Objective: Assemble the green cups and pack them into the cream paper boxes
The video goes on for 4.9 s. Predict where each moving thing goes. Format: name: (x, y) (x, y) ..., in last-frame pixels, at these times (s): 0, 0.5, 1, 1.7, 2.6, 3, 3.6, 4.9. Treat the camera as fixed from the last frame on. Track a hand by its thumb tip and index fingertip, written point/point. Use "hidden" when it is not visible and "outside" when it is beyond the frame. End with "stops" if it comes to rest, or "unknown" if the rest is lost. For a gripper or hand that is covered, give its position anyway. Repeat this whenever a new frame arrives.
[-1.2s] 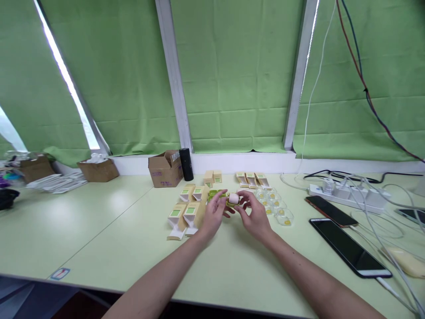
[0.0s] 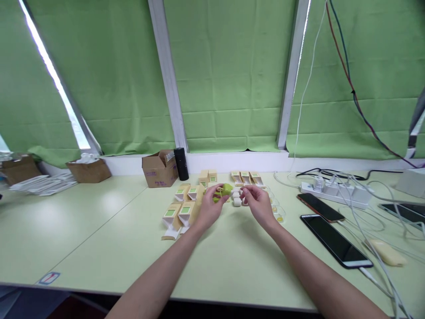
green lid with white insert: (226, 190) (217, 188) (217, 189) (216, 190) (220, 195) (220, 195) (222, 197) (226, 199)
clear plastic cup: (280, 215) (277, 214) (259, 202) (237, 199) (232, 200) stops
left hand: (229, 194)/(225, 186) (213, 187)/(215, 191) (213, 188)/(215, 191) (214, 190)/(215, 192) (222, 195)/(223, 194) (225, 197)/(225, 197) (228, 199)/(226, 197) (229, 202)/(226, 195)
right hand: (243, 186)/(241, 190) (281, 213)/(277, 210) (261, 207)/(264, 208) (238, 198)/(240, 188) (228, 203)/(235, 194) (228, 204)/(235, 194) (227, 204)/(235, 194) (227, 205)/(231, 194)

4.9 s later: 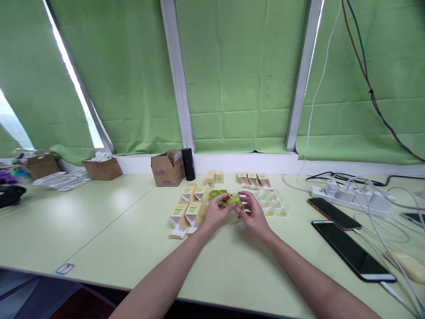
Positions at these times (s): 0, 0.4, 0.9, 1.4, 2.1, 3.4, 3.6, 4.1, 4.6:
green lid with white insert: (234, 200) (236, 199) (237, 199) (242, 197) (238, 201) (235, 214) stops
clear plastic cup: (240, 203) (239, 203) (240, 203) (243, 200) (241, 203) (235, 221) stops
cream paper box: (242, 179) (242, 179) (242, 179) (242, 179) (242, 179) (242, 179) (242, 179) (242, 177) (235, 166)
left hand: (237, 203)/(233, 196) (238, 205)/(234, 196) (235, 202)/(233, 194) (231, 197)/(231, 194) (239, 210)/(234, 195) (233, 205)/(235, 203) (230, 201)/(233, 202) (230, 201)/(233, 202) (224, 192)/(227, 192)
right hand: (234, 207)/(238, 195) (236, 204)/(239, 194) (241, 200)/(240, 193) (247, 196)/(245, 195) (238, 208)/(245, 190) (241, 185)/(243, 189) (238, 183)/(244, 189) (237, 184)/(243, 187) (239, 182)/(238, 178)

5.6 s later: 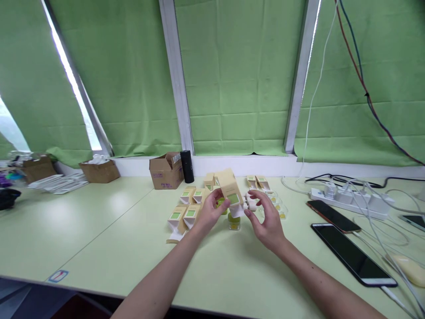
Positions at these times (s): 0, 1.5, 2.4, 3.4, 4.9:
cream paper box: (229, 189) (230, 193) (239, 198) stops
left hand: (231, 200)/(230, 190) (233, 207)/(228, 193) (232, 202)/(227, 192) (236, 207)/(235, 196) (242, 216)/(236, 193)

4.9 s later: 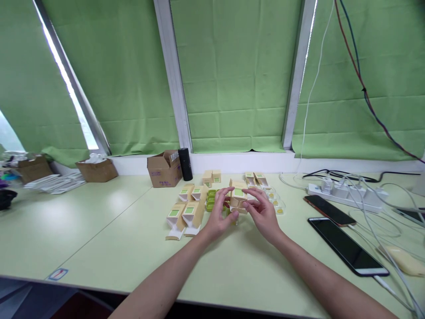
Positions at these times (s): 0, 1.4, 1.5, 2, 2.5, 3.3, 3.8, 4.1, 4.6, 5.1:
green lid with white insert: (234, 217) (234, 217) (234, 217) (234, 217) (234, 217) (232, 214) (245, 209) (245, 208) (246, 209) (246, 202)
clear plastic cup: (233, 222) (233, 222) (233, 222) (233, 222) (233, 222) (232, 220) (244, 214) (244, 215) (245, 215) (245, 208)
cream paper box: (238, 195) (236, 192) (236, 192) (236, 192) (236, 187) (222, 187) (231, 205) (230, 217) stops
left hand: (239, 212)/(234, 189) (235, 202)/(234, 192) (235, 202)/(234, 192) (234, 202)/(233, 193) (232, 202)/(229, 186) (223, 192)/(215, 185) (227, 210)/(229, 198) (227, 221)/(228, 205) (228, 211)/(231, 209) (225, 205)/(227, 198)
right hand: (244, 201)/(242, 191) (242, 205)/(240, 193) (242, 205)/(240, 194) (242, 204)/(239, 194) (239, 210)/(239, 189) (235, 219)/(231, 203) (249, 216)/(245, 210) (249, 216)/(246, 210) (250, 216)/(246, 210) (249, 208)/(245, 199)

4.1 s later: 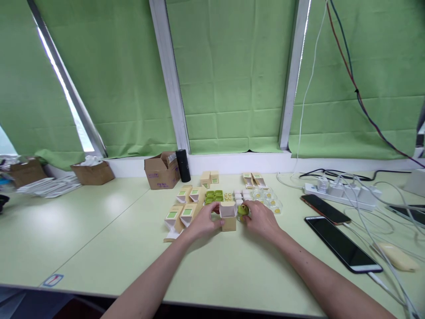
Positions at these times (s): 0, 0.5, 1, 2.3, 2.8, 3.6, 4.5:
green lid with white insert: (243, 209) (244, 209) (244, 203) (233, 213) (231, 219) stops
clear plastic cup: (242, 215) (243, 216) (243, 209) (232, 219) hidden hidden hidden
cream paper box: (228, 218) (229, 219) (227, 219) (232, 228) stops
left hand: (225, 222)/(226, 206) (226, 212)/(229, 210) (223, 207)/(224, 199) (221, 219)/(228, 200) (221, 219)/(229, 199) (222, 219)/(229, 199) (228, 212)/(228, 201)
right hand: (247, 217)/(244, 211) (248, 217)/(244, 211) (247, 208)/(243, 200) (239, 222)/(234, 212) (236, 215)/(233, 218) (235, 217)/(231, 221) (245, 203)/(244, 200)

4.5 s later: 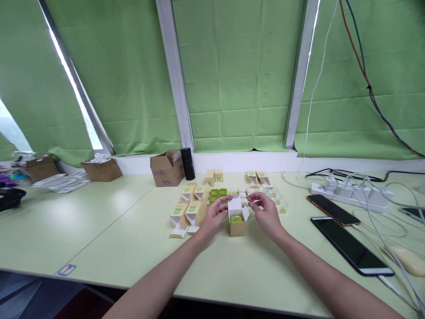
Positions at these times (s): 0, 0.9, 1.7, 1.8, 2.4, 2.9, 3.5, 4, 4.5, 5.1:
left hand: (233, 210)/(233, 199) (238, 213)/(231, 202) (237, 213)/(227, 202) (237, 213)/(228, 202) (236, 214)/(232, 212) (228, 213)/(231, 211) (231, 218)/(233, 220) (231, 221)/(231, 224) stops
right hand: (250, 202)/(249, 198) (245, 209)/(244, 201) (238, 213)/(241, 203) (239, 213)/(241, 202) (245, 212)/(240, 206) (244, 217)/(243, 216) (245, 219)/(244, 220) (247, 222)/(245, 224) stops

